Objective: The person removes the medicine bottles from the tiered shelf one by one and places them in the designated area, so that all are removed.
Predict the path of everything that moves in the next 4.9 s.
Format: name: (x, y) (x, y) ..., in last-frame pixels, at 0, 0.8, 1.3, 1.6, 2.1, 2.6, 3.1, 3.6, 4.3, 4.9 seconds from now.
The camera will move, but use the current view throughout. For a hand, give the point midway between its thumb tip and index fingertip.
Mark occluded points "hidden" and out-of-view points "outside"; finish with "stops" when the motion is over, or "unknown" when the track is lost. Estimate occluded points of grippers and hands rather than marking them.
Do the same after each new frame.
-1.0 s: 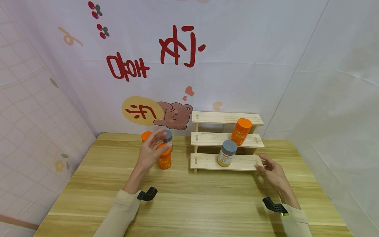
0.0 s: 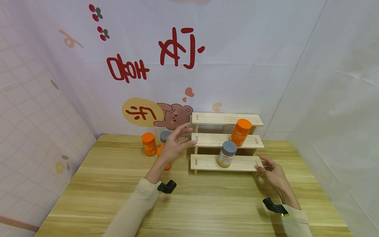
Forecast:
orange medicine bottle: (240, 132) (240, 132) (240, 132) (240, 132) (240, 132) (242, 132) (241, 132) (237, 131) (228, 130) (220, 131)
left hand: (192, 133) (212, 130) (224, 128) (229, 128) (238, 128) (244, 129) (244, 129) (240, 128) (231, 126) (222, 127)

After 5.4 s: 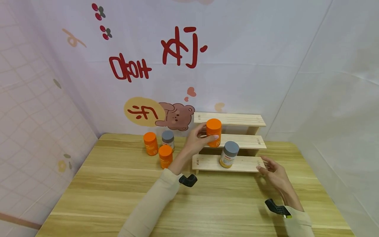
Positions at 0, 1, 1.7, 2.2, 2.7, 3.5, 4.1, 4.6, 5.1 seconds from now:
orange medicine bottle: (214, 133) (193, 133) (173, 132) (161, 134) (150, 137) (144, 146) (145, 153) (145, 156) (146, 157)
left hand: (215, 129) (194, 130) (173, 130) (160, 132) (149, 134) (142, 143) (143, 150) (144, 153) (145, 156)

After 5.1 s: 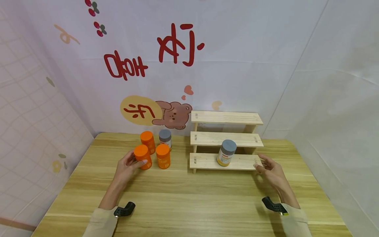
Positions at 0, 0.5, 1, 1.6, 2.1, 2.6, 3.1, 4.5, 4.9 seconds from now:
left hand: (142, 155) (142, 155) (139, 149) (140, 141) (146, 137) (160, 135) (177, 137) (206, 147) (213, 149)

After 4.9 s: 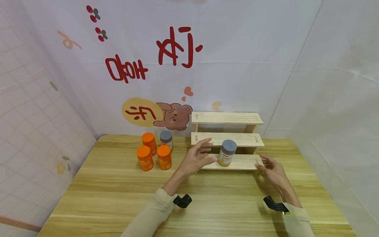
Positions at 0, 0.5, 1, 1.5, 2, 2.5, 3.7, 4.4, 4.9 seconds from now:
white medicine bottle with gray cap: (227, 153) (227, 153) (227, 153) (227, 153) (226, 153) (225, 154) (209, 157) (193, 155) (180, 160)
left hand: (214, 149) (224, 152) (229, 151) (230, 150) (229, 151) (227, 152) (211, 155) (193, 154) (180, 159)

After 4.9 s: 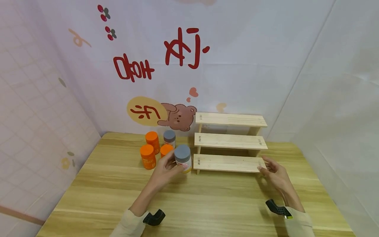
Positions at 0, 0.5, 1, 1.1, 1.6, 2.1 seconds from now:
white medicine bottle with gray cap: (184, 159) (173, 165) (167, 170) (167, 171) (166, 174) (166, 174)
left hand: (184, 158) (174, 164) (167, 169) (167, 170) (168, 173) (165, 174)

